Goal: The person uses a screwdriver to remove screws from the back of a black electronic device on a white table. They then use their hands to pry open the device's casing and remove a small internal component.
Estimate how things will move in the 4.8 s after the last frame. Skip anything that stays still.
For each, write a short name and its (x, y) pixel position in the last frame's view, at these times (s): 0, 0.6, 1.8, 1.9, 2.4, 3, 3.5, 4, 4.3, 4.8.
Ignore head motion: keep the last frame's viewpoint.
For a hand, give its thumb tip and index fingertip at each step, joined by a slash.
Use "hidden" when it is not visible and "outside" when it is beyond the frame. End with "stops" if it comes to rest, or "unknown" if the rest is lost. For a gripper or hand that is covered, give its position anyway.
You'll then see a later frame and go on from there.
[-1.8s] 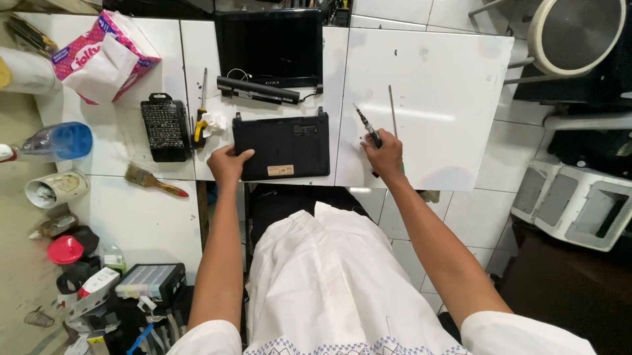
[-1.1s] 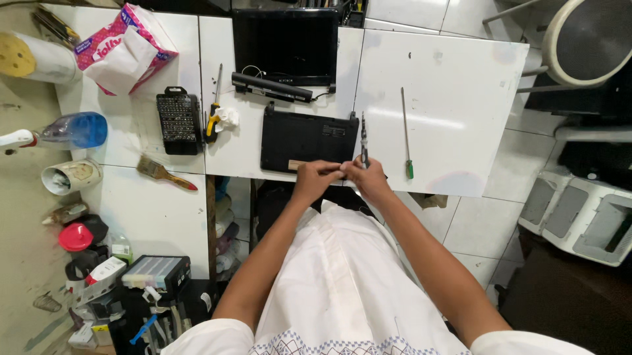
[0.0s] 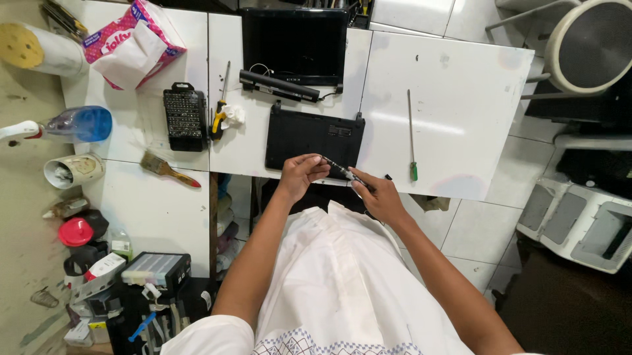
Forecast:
black and silver precision screwdriver: (349, 175) (342, 184) (343, 186) (343, 185) (335, 167) (304, 170) (299, 187) (320, 212) (325, 213) (313, 197)
left hand: (319, 159)/(322, 156) (313, 175)/(316, 172) (317, 177)/(319, 171) (315, 179)/(318, 173) (308, 146)/(312, 145) (288, 160)/(291, 161) (287, 174)/(291, 177) (303, 194)/(306, 195) (312, 190)/(313, 191) (306, 176)/(309, 175)
right hand: (355, 184)/(351, 170) (348, 192)/(341, 180) (351, 197)/(348, 182) (352, 196)/(348, 181) (340, 170)/(337, 167) (310, 175)/(307, 167) (300, 193)/(301, 186) (322, 218)/(324, 209) (327, 220)/(327, 210) (315, 204)/(316, 195)

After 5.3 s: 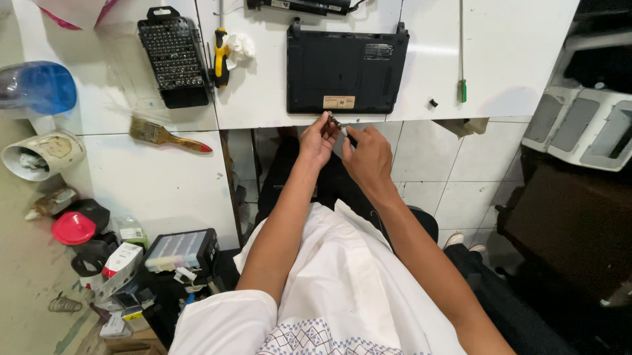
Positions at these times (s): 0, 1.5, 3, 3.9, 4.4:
black and silver precision screwdriver: (346, 132) (336, 117) (350, 118) (346, 113) (343, 115)
left hand: (327, 113)/(330, 113) (305, 98)/(285, 80) (318, 97)/(291, 77) stops
right hand: (349, 140)/(348, 131) (338, 118)/(343, 125) (353, 125)/(361, 130) (358, 122)/(360, 126) (353, 121)/(357, 122)

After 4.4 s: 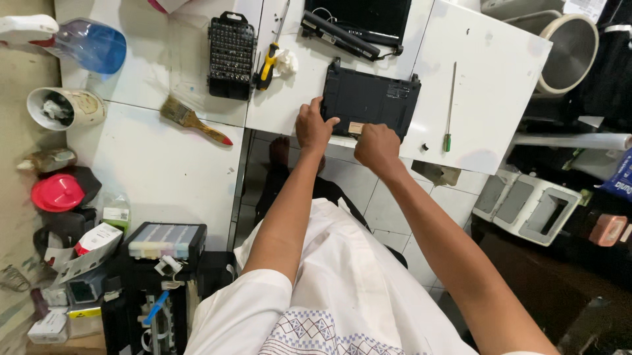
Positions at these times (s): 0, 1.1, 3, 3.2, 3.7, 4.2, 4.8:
black laptop base: (369, 103) (368, 105) (372, 111) (365, 124) (367, 108) stops
left hand: (338, 120)/(320, 101) (337, 119)/(320, 102) (341, 127)/(336, 97) (329, 135)/(333, 106) (329, 130)/(333, 101) stops
right hand: (366, 144)/(369, 146) (360, 155)/(368, 160) (363, 138)/(359, 134) (359, 138)/(361, 143) (358, 140)/(360, 146) (361, 143)/(360, 142) (355, 145)/(357, 151)

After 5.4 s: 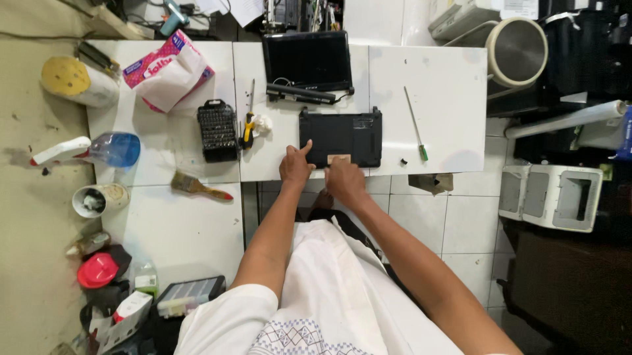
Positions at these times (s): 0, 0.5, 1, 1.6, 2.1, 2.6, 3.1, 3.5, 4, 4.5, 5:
right hand: (332, 172)/(338, 176) (342, 165)/(350, 167) (336, 164)/(339, 156) (347, 165)/(347, 165) (341, 169)/(343, 166) (343, 164)/(344, 163) (341, 166)/(339, 163) (347, 163)/(351, 166) (339, 167)/(340, 165) (343, 164)/(348, 169) (346, 172)/(346, 166)

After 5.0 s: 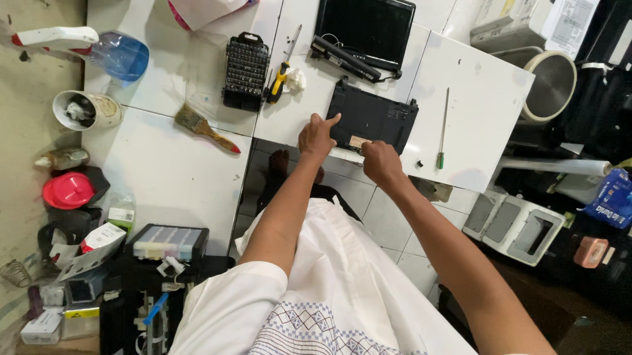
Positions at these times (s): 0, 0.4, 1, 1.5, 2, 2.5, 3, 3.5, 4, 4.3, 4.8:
black and silver precision screwdriver: (361, 151) (360, 152) (361, 151) (362, 150) (364, 150) (365, 149) (363, 154) (370, 155) (373, 160) (366, 160) (366, 156)
left hand: (335, 142)/(339, 115) (335, 141)/(339, 115) (335, 142)/(338, 116) (364, 155)/(367, 153) (363, 157)/(367, 154) (330, 142)/(331, 119) (333, 151)/(330, 132) stops
right hand: (366, 160)/(367, 154) (364, 158)/(366, 151) (366, 150)/(367, 153) (367, 155)/(369, 152) (367, 155)/(370, 159) (367, 150)/(367, 146) (367, 159)/(368, 161) (377, 152)/(378, 160) (373, 161)/(372, 146) (370, 163)/(368, 154) (374, 168)/(373, 165)

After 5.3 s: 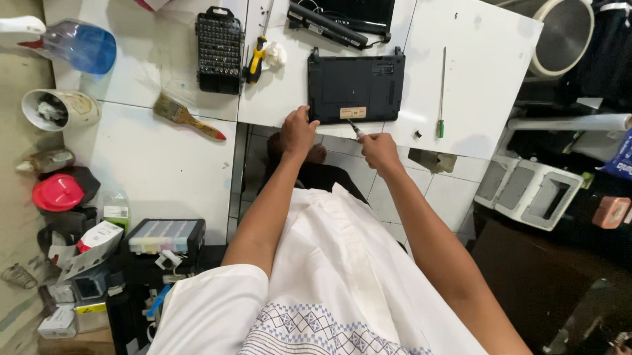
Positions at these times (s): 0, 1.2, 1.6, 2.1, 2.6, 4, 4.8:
black and silver precision screwdriver: (360, 135) (480, 132) (496, 142) (492, 130) (424, 140) (357, 175) (347, 152)
tiny black screw: (455, 17) (455, 17) (440, 46) (420, 85) (397, 127) (331, 159) (329, 134)
left hand: (318, 122)/(308, 109) (425, 58)/(422, 49) (444, 20)/(440, 18) (448, 35)/(445, 39) (401, 134)/(390, 121) (329, 161)/(327, 148) (329, 134)/(325, 124)
right hand: (365, 136)/(360, 142) (484, 137)/(473, 139) (500, 148)/(490, 149) (495, 136)/(487, 137) (436, 144)/(429, 137) (362, 180)/(362, 171) (352, 157)/(349, 148)

